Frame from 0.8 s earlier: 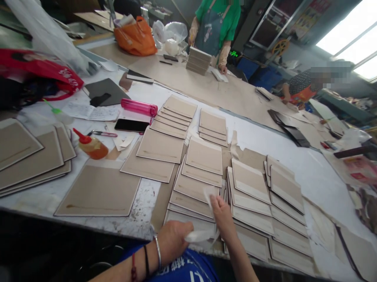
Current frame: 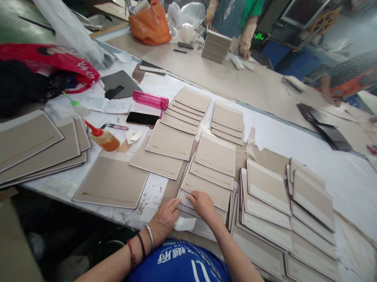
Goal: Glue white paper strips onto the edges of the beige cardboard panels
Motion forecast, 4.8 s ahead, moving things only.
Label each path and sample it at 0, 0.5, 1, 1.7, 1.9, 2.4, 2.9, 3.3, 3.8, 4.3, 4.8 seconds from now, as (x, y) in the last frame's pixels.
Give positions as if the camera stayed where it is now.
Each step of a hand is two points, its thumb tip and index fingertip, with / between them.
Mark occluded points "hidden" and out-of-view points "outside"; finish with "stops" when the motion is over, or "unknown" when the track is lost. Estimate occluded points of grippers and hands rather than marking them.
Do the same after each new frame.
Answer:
white paper strip: (186, 200) (188, 200) (197, 204) stops
bunch of white paper strips: (184, 224) (185, 220) (184, 221) (181, 220) (180, 220) (178, 219) (179, 219) (180, 220) (181, 221) (184, 220) (171, 198)
left hand: (174, 212)/(179, 214) (173, 210)/(179, 212) (171, 212)/(175, 216) (170, 211)/(173, 214) (168, 211)/(173, 214) (166, 212)/(171, 215) (167, 211)/(172, 215) (167, 211)/(174, 213) (171, 211)/(174, 213) (172, 211)/(177, 214) (174, 209)/(174, 215)
right hand: (189, 197)/(191, 201) (195, 203)/(199, 205) (215, 208)/(217, 212) (214, 208)/(216, 211) (214, 208)/(217, 211) (223, 213)/(224, 214) (222, 213)/(223, 213) (216, 220)/(217, 212) (204, 225)/(213, 211) (210, 222)/(215, 211) (207, 222)/(207, 212)

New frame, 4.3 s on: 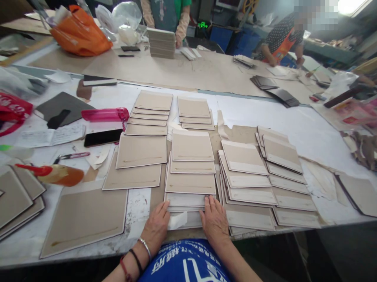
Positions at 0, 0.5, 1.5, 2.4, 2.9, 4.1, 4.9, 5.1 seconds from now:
white paper strip: hidden hidden (195, 198) (180, 192) (177, 192) (183, 189) (181, 191) (179, 192)
bunch of white paper strips: (177, 220) (154, 206) (179, 216) (175, 209) stops
left hand: (162, 217)/(169, 218) (160, 215)/(162, 220) (182, 220)/(185, 225) (161, 203)/(170, 201) (161, 203)/(170, 202) (159, 205)/(169, 204) (160, 204)/(169, 203) (161, 204)/(170, 202)
right hand: (202, 211)/(205, 199) (198, 212)/(196, 204) (198, 188)/(195, 192) (175, 182)/(178, 184) (174, 183)/(177, 185) (205, 185)/(208, 184) (198, 191)/(202, 180) (187, 208)/(191, 187)

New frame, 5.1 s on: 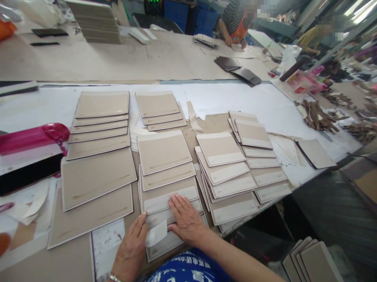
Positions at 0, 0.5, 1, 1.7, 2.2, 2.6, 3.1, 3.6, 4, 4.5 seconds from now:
white paper strip: (163, 202) (175, 191) (175, 191) (175, 191) (175, 191) hidden hidden hidden hidden hidden
white paper strip: hidden hidden (152, 236) (153, 184) (150, 181) (151, 181) (159, 178) (166, 176) stops
bunch of white paper strips: (156, 233) (132, 223) (132, 238) (155, 211) (155, 203) (154, 200) stops
left hand: (137, 236)/(150, 226) (149, 226)/(155, 227) (156, 239)/(161, 244) (136, 213)/(148, 202) (136, 207)/(148, 199) (138, 204)/(149, 198) stops
right hand: (170, 226)/(171, 200) (178, 212)/(176, 203) (160, 219)/(164, 225) (158, 181)/(164, 185) (154, 178)/(158, 180) (153, 178)/(158, 180) (168, 177)/(173, 175) (184, 169)/(188, 171) (184, 171)/(187, 169) (185, 172)/(188, 171)

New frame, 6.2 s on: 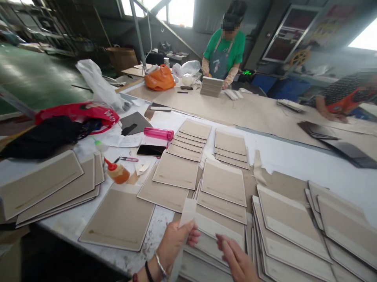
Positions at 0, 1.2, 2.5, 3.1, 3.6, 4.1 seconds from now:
bunch of white paper strips: (187, 215) (212, 198) (206, 198) (217, 204) stops
left hand: (195, 220)/(197, 228) (200, 205)/(203, 203) (196, 206)/(202, 200) (194, 208)/(203, 201) (196, 209)/(207, 201) (196, 209)/(207, 201)
right hand: (223, 246)/(216, 242) (214, 195)/(217, 201) (209, 197)/(210, 199) (236, 212)/(238, 217) (239, 211)/(241, 213) (239, 212)/(242, 213)

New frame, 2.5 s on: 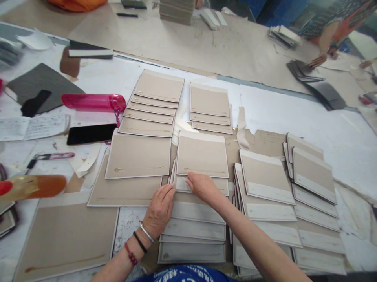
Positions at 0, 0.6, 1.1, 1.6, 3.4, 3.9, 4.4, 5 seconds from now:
bunch of white paper strips: (183, 184) (197, 186) (200, 185) (199, 185) hidden hidden hidden hidden
bunch of white paper strips: (181, 125) (181, 125) (181, 125) (181, 125) (181, 110) (193, 106) (189, 178) (188, 207)
right hand: (187, 181)/(189, 181) (218, 190)/(221, 193) (222, 186)/(224, 186) (221, 187)/(225, 185) (179, 113)/(179, 113) (191, 107)/(195, 115) (193, 179)/(200, 187) (215, 197)/(214, 204)

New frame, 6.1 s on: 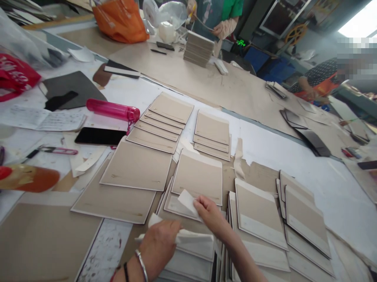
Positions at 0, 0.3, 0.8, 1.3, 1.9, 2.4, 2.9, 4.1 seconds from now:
bunch of white paper strips: (183, 236) (180, 216) (180, 213) (180, 214) (180, 212) (126, 195) (123, 193) (121, 191)
white paper strip: (188, 202) (185, 188) (184, 187) (184, 187) (182, 178) (116, 170) (116, 176) (127, 175)
left hand: (173, 232)/(180, 237) (171, 205)/(177, 206) (169, 203)/(175, 209) (173, 203)/(176, 206) (174, 202)/(178, 203) (108, 207)/(119, 200) (106, 207)/(119, 194) (106, 202)/(119, 190)
right hand: (194, 203)/(197, 210) (189, 186)/(196, 193) (188, 185)/(193, 191) (188, 186)/(190, 192) (188, 175)/(194, 183) (121, 167)/(125, 173) (122, 171)/(126, 174) (135, 171)/(138, 175)

